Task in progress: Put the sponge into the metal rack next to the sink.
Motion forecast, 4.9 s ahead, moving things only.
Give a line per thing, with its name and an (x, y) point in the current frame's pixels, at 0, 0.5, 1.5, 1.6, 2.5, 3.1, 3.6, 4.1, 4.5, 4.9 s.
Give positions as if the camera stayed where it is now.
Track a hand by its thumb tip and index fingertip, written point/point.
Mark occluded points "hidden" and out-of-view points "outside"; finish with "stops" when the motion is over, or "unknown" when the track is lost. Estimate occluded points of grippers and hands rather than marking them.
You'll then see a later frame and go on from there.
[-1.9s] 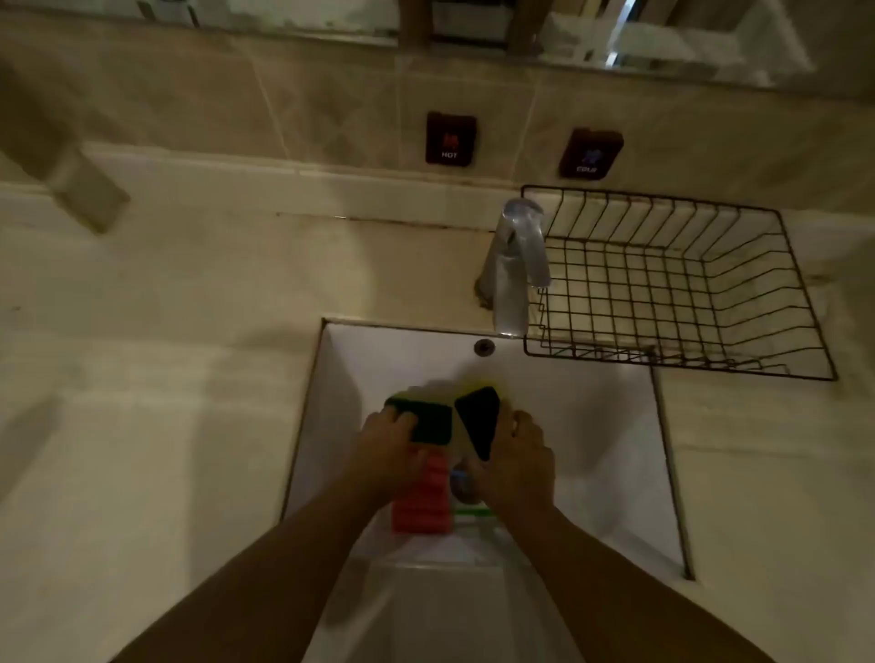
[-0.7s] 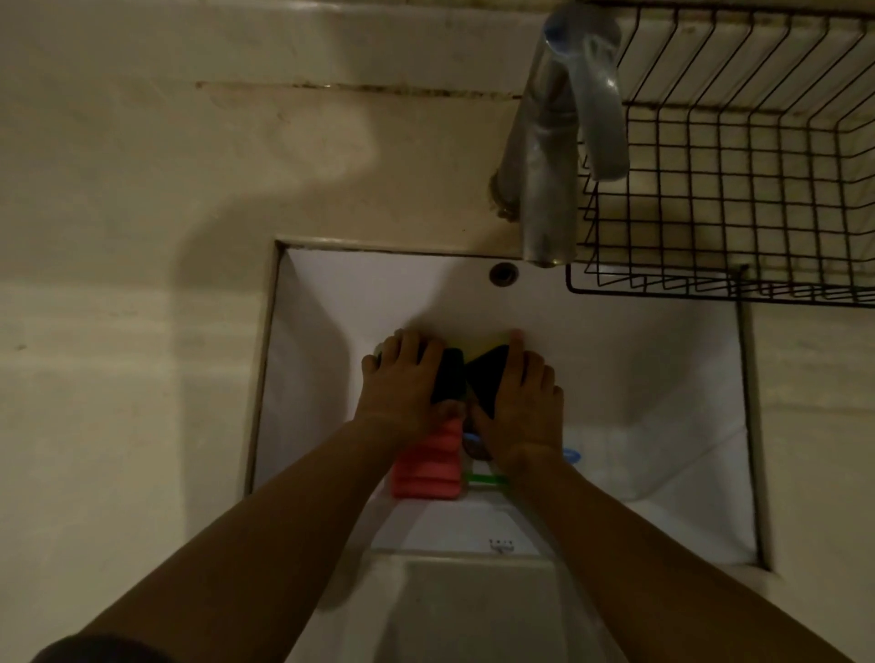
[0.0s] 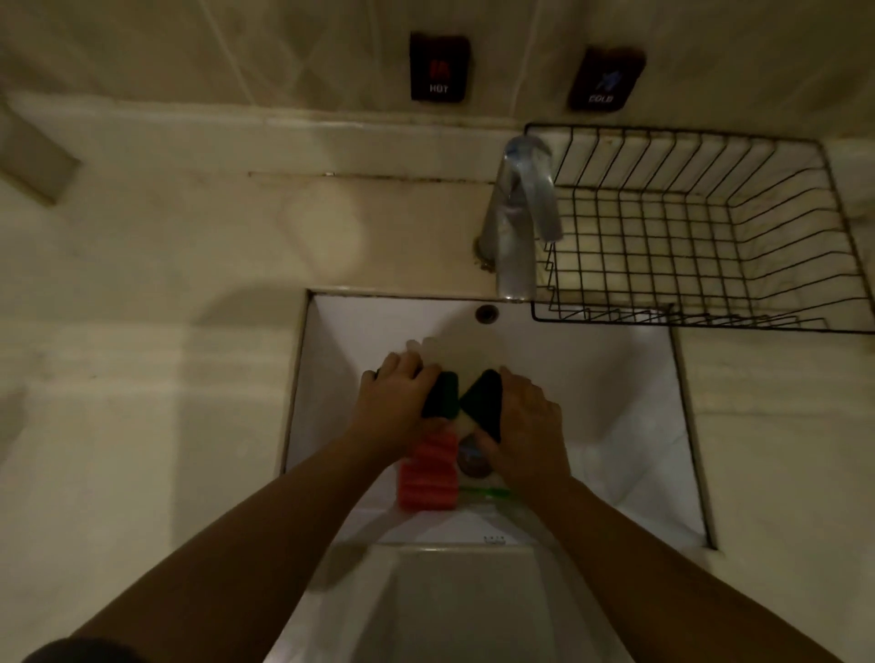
green and yellow sponge: (421, 392) (437, 385) (430, 290) (441, 288) (705, 180) (603, 215) (590, 208) (587, 210) (586, 210) (593, 205)
green and yellow sponge: (491, 403) (519, 429) (578, 332) (590, 333) (829, 194) (679, 215) (663, 207) (655, 209) (655, 210) (673, 206)
left hand: (445, 417)/(434, 365) (466, 421)/(460, 343) (482, 346)/(475, 217) (488, 338)/(488, 218) (723, 224)/(745, 122) (627, 236)/(621, 186) (612, 220)/(613, 174) (609, 220)/(611, 172) (613, 222)/(612, 173) (613, 229)/(633, 171)
right hand: (474, 433)/(503, 370) (498, 455)/(519, 375) (530, 355)/(544, 242) (528, 355)/(554, 246) (775, 228)/(792, 135) (655, 242)/(650, 188) (640, 230)/(645, 184) (640, 235)/(643, 181) (641, 235)/(646, 178) (663, 239)/(670, 174)

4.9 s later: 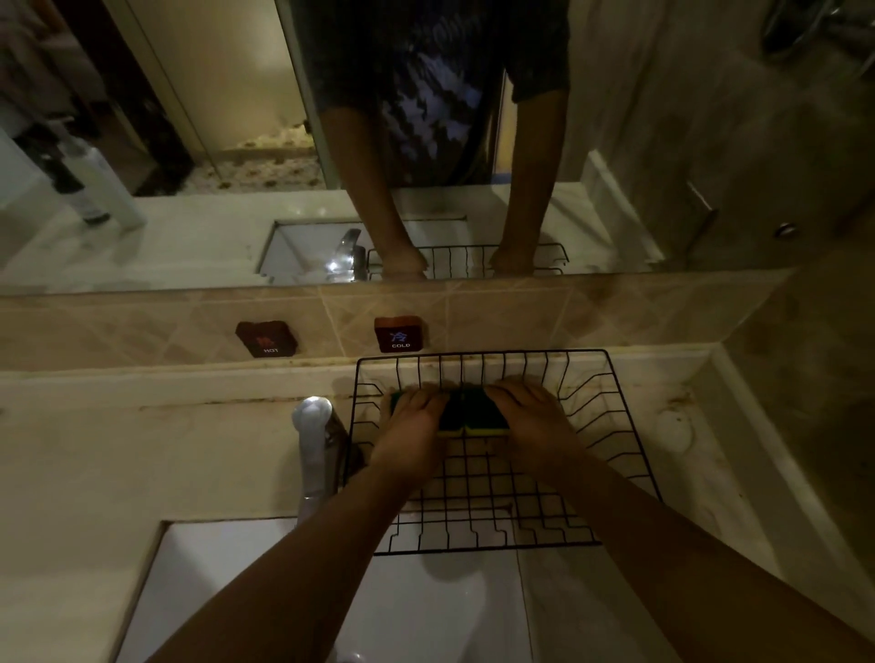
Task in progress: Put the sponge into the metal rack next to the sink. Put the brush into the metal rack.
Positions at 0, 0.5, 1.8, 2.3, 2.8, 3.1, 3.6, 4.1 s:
left hand: (440, 438)/(450, 386) (446, 487)/(448, 430) (341, 636)/(354, 566) outside/(298, 662) outside outside outside outside
right hand: (487, 443)/(486, 385) (480, 487)/(486, 441) (381, 626)/(404, 571) outside outside outside outside outside

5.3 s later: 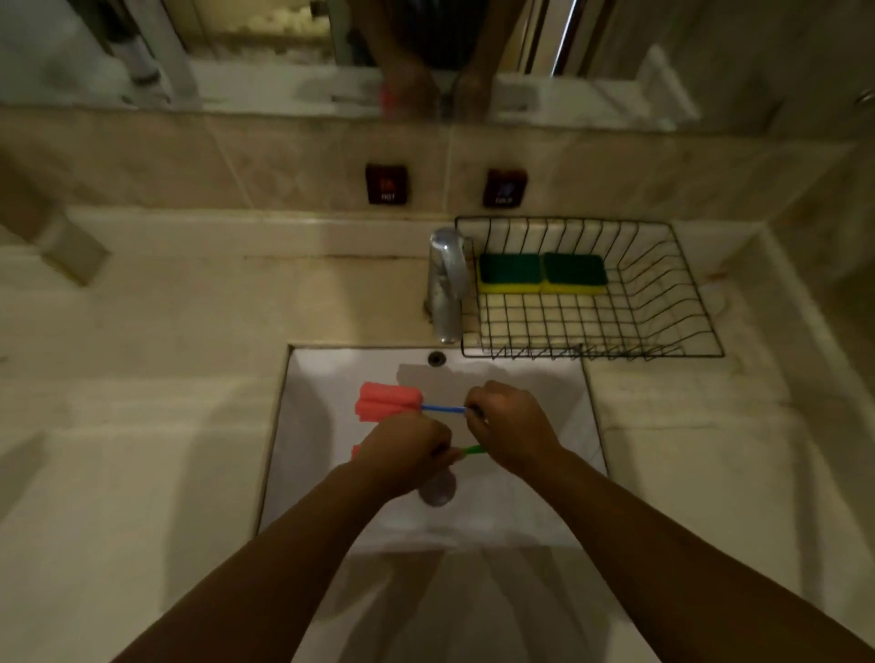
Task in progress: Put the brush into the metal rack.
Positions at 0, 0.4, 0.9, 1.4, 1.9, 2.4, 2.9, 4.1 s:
blue-handled brush with red sponge head: (435, 407) (448, 321) (454, 236) (529, 251) (565, 274) (529, 306) (528, 317) (530, 315)
green-handled brush with red sponge head: (432, 455) (438, 371) (446, 299) (527, 306) (567, 316) (539, 334) (538, 345) (544, 346)
left hand: (459, 451)/(442, 459) (483, 368)/(448, 375) (493, 288)/(464, 300) (576, 296)/(541, 308) (608, 305)/(588, 311) (570, 327)/(570, 318) (560, 338)/(552, 339) (559, 332)/(552, 339)
right hand: (465, 406)/(469, 413) (488, 324)/(489, 332) (509, 232)/(513, 256) (577, 254)/(577, 261) (607, 272)/(613, 276) (570, 304)/(570, 303) (566, 308)/(564, 309) (565, 307)/(560, 305)

